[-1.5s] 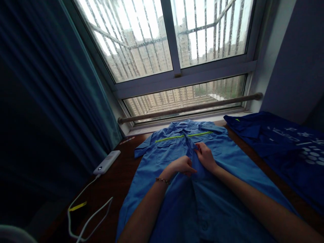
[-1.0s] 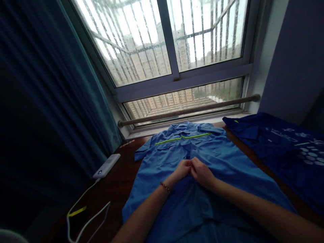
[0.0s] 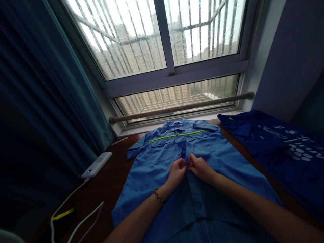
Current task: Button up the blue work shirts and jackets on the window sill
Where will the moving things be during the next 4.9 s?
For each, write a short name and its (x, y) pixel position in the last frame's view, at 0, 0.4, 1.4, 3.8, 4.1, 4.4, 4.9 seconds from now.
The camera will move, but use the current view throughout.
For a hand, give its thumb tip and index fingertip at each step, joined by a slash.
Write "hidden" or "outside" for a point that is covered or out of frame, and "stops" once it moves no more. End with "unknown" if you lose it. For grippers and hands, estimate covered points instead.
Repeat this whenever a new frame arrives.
light blue work shirt with thin green stripe: (188, 179) (188, 179) (186, 180) (113, 167) (102, 182) stops
dark blue work jacket with reflective stripes: (281, 150) (281, 150) (281, 150) (281, 150) (317, 164) (306, 165) (256, 190)
left hand: (188, 166)/(187, 167) (191, 167)/(188, 163) (191, 174)/(186, 175) (106, 145)/(86, 135) (143, 146)/(137, 135) (154, 165)/(152, 159) (160, 182)/(168, 165)
right hand: (191, 169)/(189, 163) (194, 160)/(191, 157) (190, 185)/(187, 185) (266, 175)/(254, 161) (265, 164)/(270, 156) (273, 177)/(262, 168) (291, 214)/(269, 198)

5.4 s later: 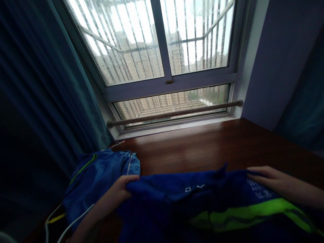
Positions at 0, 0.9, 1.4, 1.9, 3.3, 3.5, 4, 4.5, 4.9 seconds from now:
dark blue work jacket with reflective stripes: (213, 206) (204, 194) (210, 191) (201, 191) (197, 177) stops
left hand: (139, 190)/(140, 191) (173, 165)/(175, 164) (177, 179)/(180, 175) (133, 138)/(128, 134) (190, 148)/(192, 149) (191, 149)/(192, 148) (192, 148)/(192, 148) (191, 150)/(190, 145) (190, 159)/(187, 154)
right hand: (252, 174)/(247, 170) (209, 152)/(209, 155) unknown

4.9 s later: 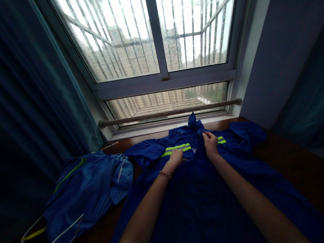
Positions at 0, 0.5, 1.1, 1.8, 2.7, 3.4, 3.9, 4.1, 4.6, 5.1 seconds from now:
dark blue work jacket with reflective stripes: (196, 184) (197, 184) (197, 182) (197, 182) (197, 181) (197, 183) (200, 189) (201, 192) (200, 191) (199, 188)
left hand: (187, 161)/(184, 156) (179, 148)/(178, 149) (186, 153)/(184, 152) (196, 164)/(195, 166) (195, 163)/(192, 165) (194, 166)/(194, 161) (175, 151)/(175, 150) (180, 149)/(177, 143) (196, 171)/(193, 171) (196, 174)/(194, 172)
right hand: (204, 133)/(202, 133) (189, 155)/(192, 155) (193, 160)/(194, 159) (196, 163)/(195, 162) (196, 164)/(195, 161) (194, 164)/(193, 157) (208, 140)/(209, 137) (201, 147)/(200, 140) (196, 171)/(194, 171) (194, 172)/(195, 170)

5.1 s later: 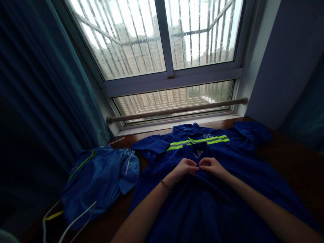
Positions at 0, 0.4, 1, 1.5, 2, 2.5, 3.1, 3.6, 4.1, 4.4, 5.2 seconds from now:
left hand: (200, 169)/(198, 168) (201, 171)/(198, 170) (200, 170)/(197, 169) (200, 169)/(197, 169) (200, 170)/(197, 169) (201, 166)/(200, 168) (201, 168)/(200, 169) (202, 166)/(201, 167) (160, 139)/(160, 140) (170, 145)/(165, 139) (188, 160)/(186, 158)
right hand: (198, 167)/(199, 166) (199, 167)/(199, 168) (200, 167)/(200, 167) (202, 169)/(202, 172) (201, 171)/(195, 165) (202, 168)/(202, 169) (200, 168)/(204, 169) (202, 165)/(207, 166) (215, 137)/(218, 138) (196, 151)/(193, 146) (192, 158)/(187, 156)

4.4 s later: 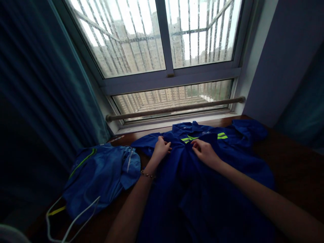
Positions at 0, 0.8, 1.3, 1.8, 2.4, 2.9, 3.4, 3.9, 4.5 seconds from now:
left hand: (170, 142)/(165, 136) (188, 156)/(186, 154) (189, 153)/(186, 150) (191, 153)/(186, 152) (191, 150)/(191, 148) (191, 151)/(186, 151) (169, 142)/(167, 139) (193, 154)/(188, 154) (192, 153)/(188, 151)
right hand: (195, 146)/(193, 143) (192, 154)/(187, 152) (190, 151)/(189, 150) (192, 151)/(191, 154) (191, 149)/(191, 150) (192, 148)/(196, 146) (205, 135)/(209, 134) (202, 136)/(205, 134) (191, 151)/(190, 151)

